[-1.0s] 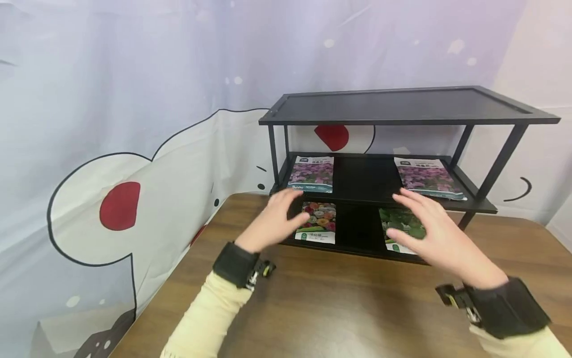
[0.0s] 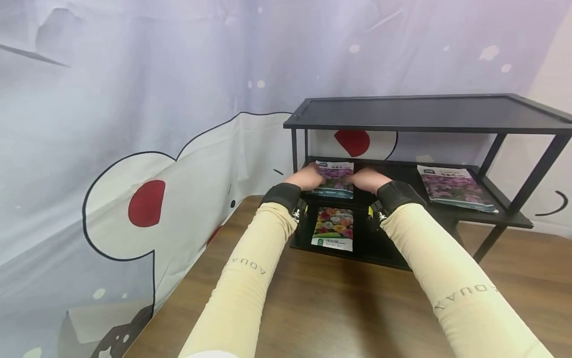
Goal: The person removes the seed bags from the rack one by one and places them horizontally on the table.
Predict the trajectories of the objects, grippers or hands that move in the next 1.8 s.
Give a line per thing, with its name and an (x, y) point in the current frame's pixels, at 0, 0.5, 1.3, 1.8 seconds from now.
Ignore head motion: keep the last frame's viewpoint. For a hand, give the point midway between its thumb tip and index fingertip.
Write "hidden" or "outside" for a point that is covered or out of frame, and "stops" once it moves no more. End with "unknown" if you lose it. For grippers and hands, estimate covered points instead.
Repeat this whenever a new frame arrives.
pink flower seed packet: (333, 179) (334, 179) (337, 170) (337, 166)
right hand: (351, 180) (352, 182) (354, 173) (355, 167)

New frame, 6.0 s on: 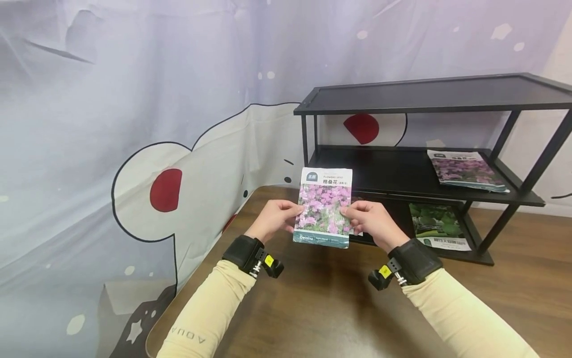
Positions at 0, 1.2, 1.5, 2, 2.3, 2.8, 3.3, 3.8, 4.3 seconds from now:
pink flower seed packet: (324, 207) (317, 234) (316, 241) (313, 249) (312, 251) (313, 255) (310, 258) (309, 262) (309, 264)
left hand: (306, 212) (299, 238) (297, 245) (295, 252) (294, 255) (295, 257) (293, 262) (291, 264) (292, 267)
right hand: (344, 215) (337, 244) (335, 250) (334, 257) (332, 259) (333, 263) (331, 266) (330, 270) (331, 273)

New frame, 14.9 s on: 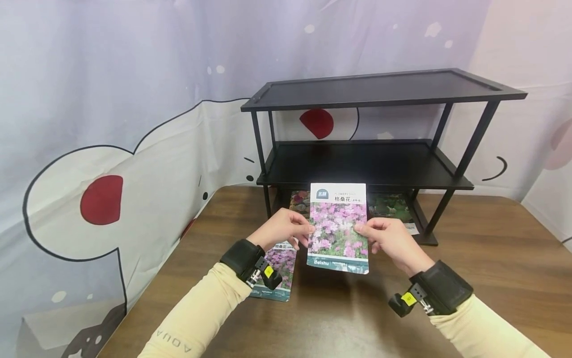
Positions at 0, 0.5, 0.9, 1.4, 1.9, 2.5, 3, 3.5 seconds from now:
pink flower seed packet: (338, 227) (331, 247) (327, 254) (323, 265) (321, 270) stops
left hand: (316, 234) (310, 252) (307, 259) (303, 269) (301, 274) (299, 274) stops
right hand: (359, 235) (352, 253) (348, 261) (343, 272) (341, 277) (341, 278) (341, 277) (338, 274)

